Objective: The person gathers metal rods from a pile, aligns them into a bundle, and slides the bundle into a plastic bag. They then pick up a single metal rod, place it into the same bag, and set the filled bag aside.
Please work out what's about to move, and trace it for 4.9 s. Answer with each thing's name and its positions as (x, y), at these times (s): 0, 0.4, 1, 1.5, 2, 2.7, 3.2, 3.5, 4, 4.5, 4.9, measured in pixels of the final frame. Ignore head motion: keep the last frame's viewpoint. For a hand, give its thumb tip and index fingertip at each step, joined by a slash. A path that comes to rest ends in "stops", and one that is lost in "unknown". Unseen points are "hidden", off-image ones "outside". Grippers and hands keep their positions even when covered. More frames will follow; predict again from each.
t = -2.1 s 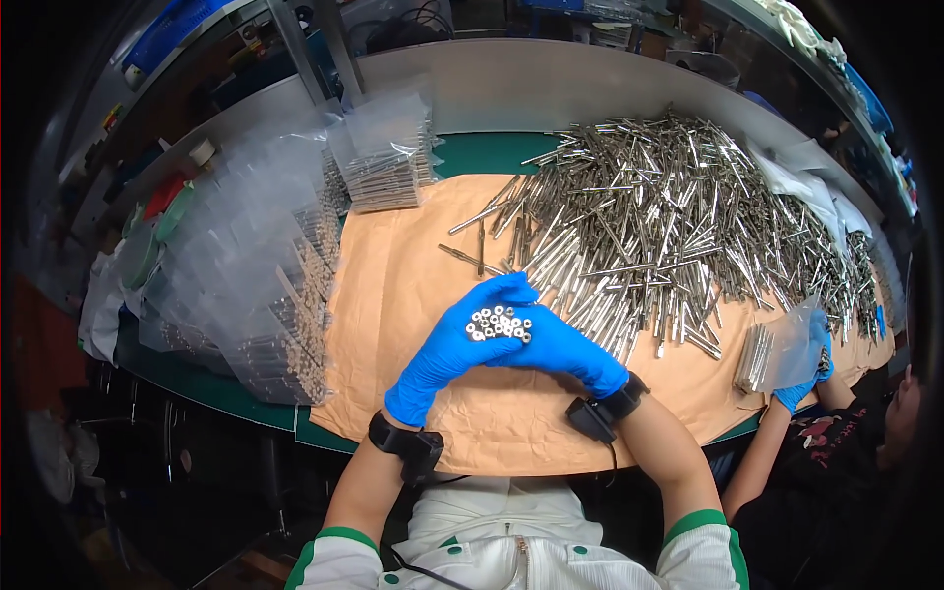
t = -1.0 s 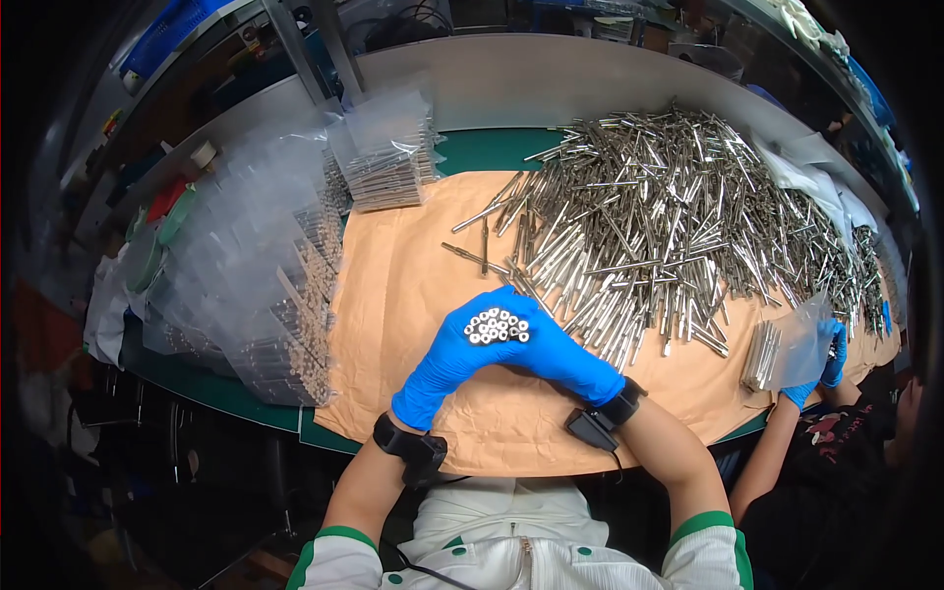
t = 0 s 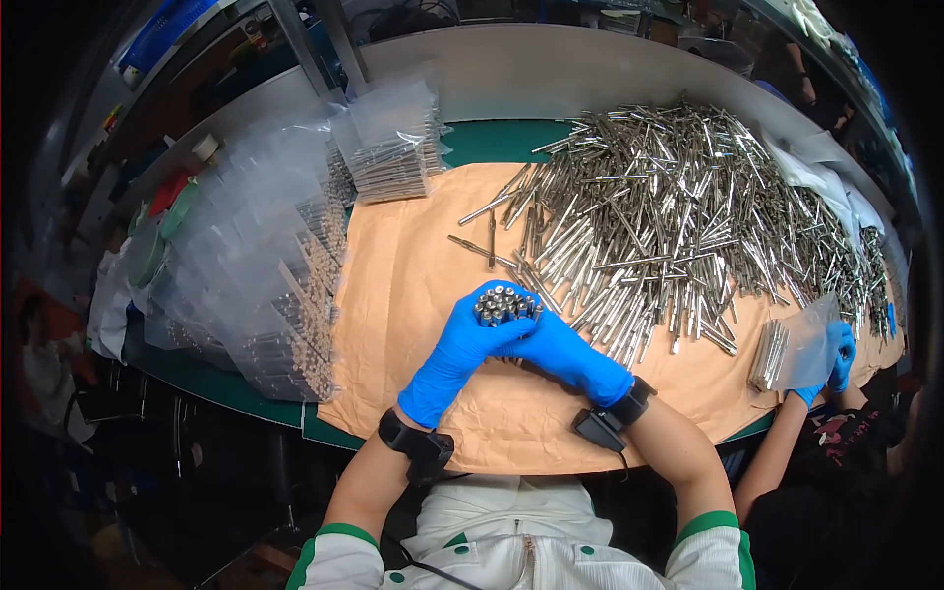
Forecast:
bundle of metal rods: (506, 307) (507, 315) (494, 329) (494, 334) (477, 301) (471, 303) (478, 306) (477, 306) (477, 306) (479, 311) (477, 314)
single metal rod: hidden hidden hidden hidden (519, 319) (525, 324) (534, 329) (531, 332) (527, 332) (519, 336) (519, 345)
left hand: (528, 323)/(525, 295) (531, 335)/(528, 301) (521, 357)/(527, 320) (524, 357)/(531, 327) (505, 306)/(501, 284) (504, 309)/(497, 285) (508, 321)/(502, 295) (509, 323)/(501, 295) (507, 319)/(501, 292) (507, 325)/(501, 298) (508, 334)/(504, 303)
right hand: (491, 347)/(484, 324) (490, 349)/(485, 316) (491, 348)/(482, 310) (495, 351)/(485, 322) (504, 334)/(498, 294) (520, 322)/(508, 301) (518, 327)/(506, 302) (513, 332)/(503, 301) (513, 328)/(508, 304) (518, 331)/(513, 317) (519, 337)/(514, 324)

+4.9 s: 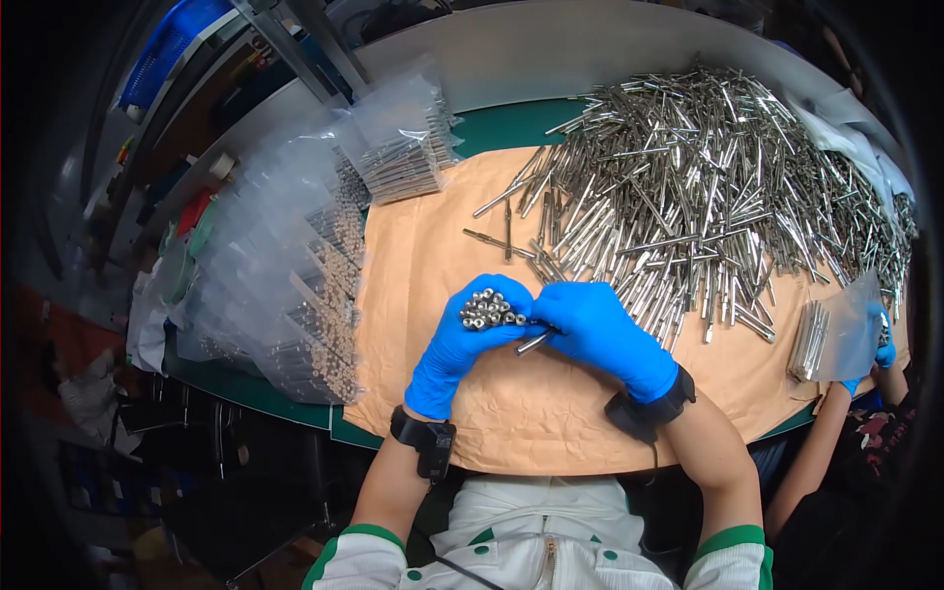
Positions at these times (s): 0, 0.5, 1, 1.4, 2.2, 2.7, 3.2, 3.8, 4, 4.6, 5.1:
bundle of metal rods: (490, 311) (486, 312) (489, 314) (494, 306) (511, 284) (508, 283) (508, 283) (508, 286) (508, 287) (502, 285) (523, 284)
single metal rod: (537, 341) (532, 343) (534, 339) (535, 331) (562, 303) (558, 304) (561, 304) (559, 306) (559, 308) (554, 307) (570, 310)
left hand: (523, 331)/(518, 298) (519, 336)/(510, 305) (522, 341)/(520, 300) (533, 324)/(533, 280) (544, 306)/(536, 267) (541, 302)/(532, 266) (541, 304)/(534, 266) (540, 303)/(533, 270) (540, 305)/(533, 272) (537, 304)/(532, 269) (547, 305)/(542, 274)
right hand: (537, 332)/(531, 319) (531, 335)/(526, 322) (532, 331)/(528, 316) (532, 325)/(515, 295) (553, 309)/(567, 301) (552, 310)/(565, 304) (556, 316)/(563, 303) stops

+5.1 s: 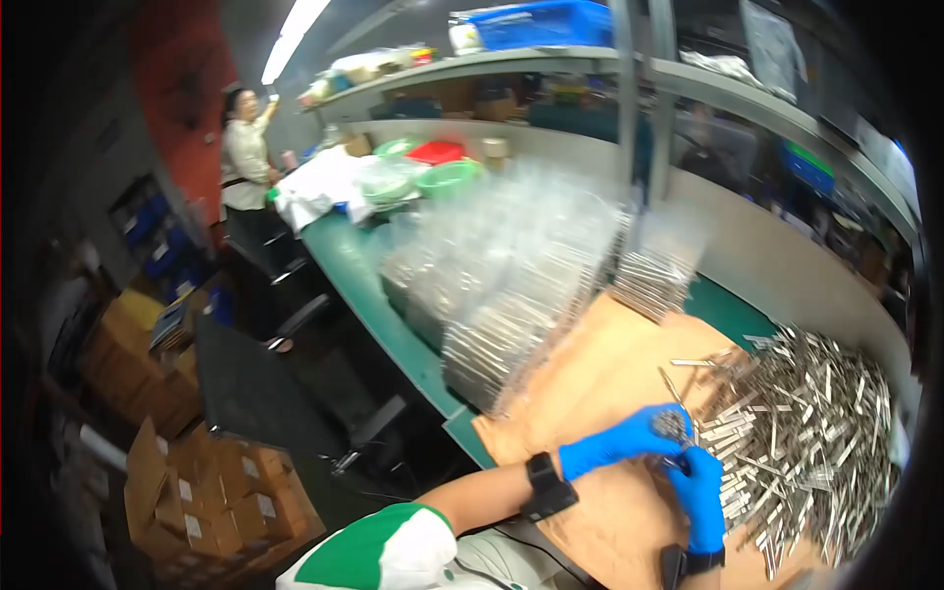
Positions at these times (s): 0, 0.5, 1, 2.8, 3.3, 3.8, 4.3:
bundle of metal rods: (670, 426) (640, 417) (637, 421) (641, 419) (643, 419) (645, 422) (645, 439)
single metal rod: (676, 463) (649, 450) (652, 453) (655, 457) (659, 459) (660, 457) (659, 469)
left hand: (674, 450)/(685, 428) (651, 441)/(659, 420) (649, 440)/(657, 421) (652, 443)/(657, 428) (654, 441)/(659, 426) (656, 443)/(662, 426) (652, 466)/(665, 446)
right hand: (661, 462)/(670, 457) (646, 456)/(652, 443) (644, 455)/(652, 439) (644, 459)/(654, 445) (649, 459)/(658, 442) (653, 459)/(661, 442) (649, 468)/(657, 450)

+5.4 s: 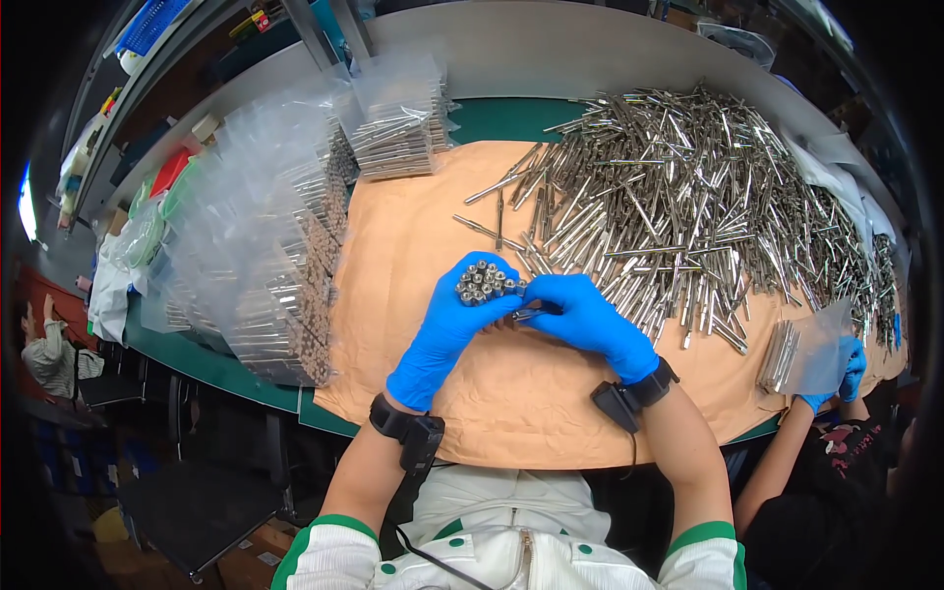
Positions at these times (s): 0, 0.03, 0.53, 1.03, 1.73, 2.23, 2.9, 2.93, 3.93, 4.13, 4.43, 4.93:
bundle of metal rods: (484, 285) (484, 284) (482, 286) (486, 287) (499, 308) (507, 309) (474, 292) (474, 291) (456, 296) (438, 305) (443, 304) (450, 303)
single metal rod: (529, 313) (529, 312) (539, 296) (550, 297) (549, 312) (561, 314) (541, 272) (550, 263) (888, 178) (880, 157) (866, 152) hidden
left hand: (514, 302)/(509, 277) (515, 300)/(510, 275) (513, 298)/(506, 273) (515, 299)/(511, 275) (531, 322)/(526, 297) (536, 323)/(531, 300) (505, 300)/(500, 282) (503, 299)/(499, 283) (482, 306)/(476, 292) (474, 312)/(466, 294) (465, 325)/(460, 307) (480, 315)/(475, 294)
right hand: (525, 321)/(519, 304) (524, 321)/(519, 304) (526, 308)/(522, 292) (521, 310)/(522, 296) (530, 324)/(522, 299) (536, 323)/(523, 296) (538, 263)/(533, 266) (547, 253)/(540, 256) (878, 155)/(870, 159) (879, 152)/(873, 156) (861, 136)/(856, 141) (805, 86)/(795, 93)

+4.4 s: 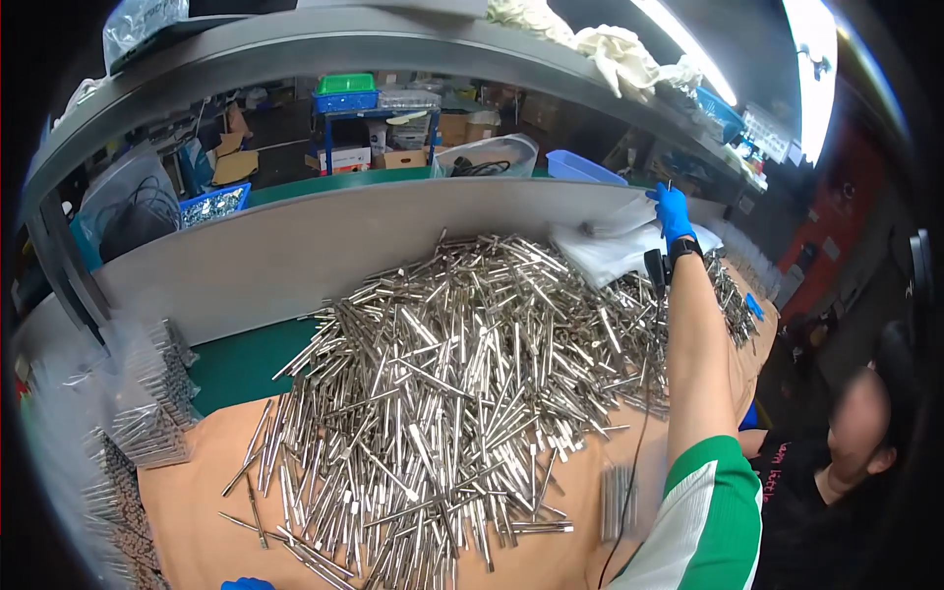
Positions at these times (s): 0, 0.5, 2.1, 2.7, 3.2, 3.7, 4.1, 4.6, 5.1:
bundle of metal rods: outside outside hidden outside outside (276, 585) (302, 587) outside outside
clear plastic bag: hidden hidden (589, 254) (606, 242) (188, 488) (211, 550) stops
left hand: outside outside/(268, 588) outside outside outside outside/(291, 577) outside/(313, 574) outside/(322, 586) outside/(319, 585)
right hand: (660, 175)/(654, 182) (575, 180)/(563, 193) (590, 248)/(600, 245) (608, 217)/(615, 219) (231, 534)/(229, 519) outside/(261, 556) outside/(260, 558) outside outside

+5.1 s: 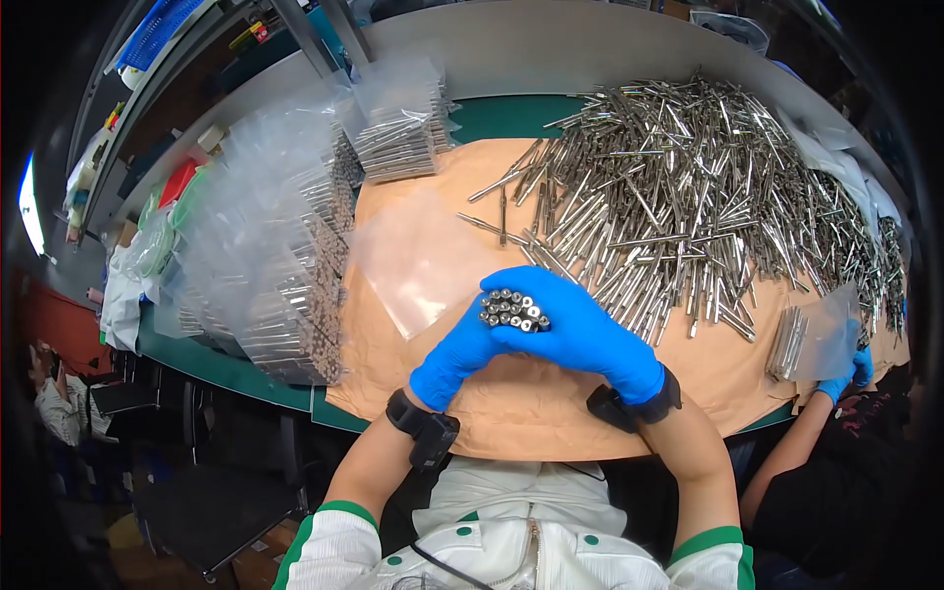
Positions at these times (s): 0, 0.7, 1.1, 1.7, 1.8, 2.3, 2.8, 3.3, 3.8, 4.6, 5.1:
bundle of metal rods: (512, 311) (532, 308) (534, 327) (496, 292) (499, 297) (526, 345) (520, 387) (505, 376) (519, 296) (548, 234) (529, 276)
left hand: (532, 324)/(537, 299) (549, 324)/(555, 299) (556, 337)/(563, 315) (497, 266)/(516, 260) (499, 268)/(520, 260) (525, 318)/(551, 306) (529, 356)/(545, 327) (514, 324)/(542, 304) (531, 317)/(555, 304) (570, 281)/(563, 230) (553, 312)/(550, 276)
right hand: (499, 336)/(490, 285) (515, 332)/(501, 284) (517, 299)/(505, 278) (531, 311)/(502, 244) (524, 320)/(491, 253) (530, 367)/(480, 356) (513, 394)/(489, 390) (498, 375)/(477, 359) (500, 315)/(497, 288) (514, 247)/(519, 224) (497, 302)/(501, 221)

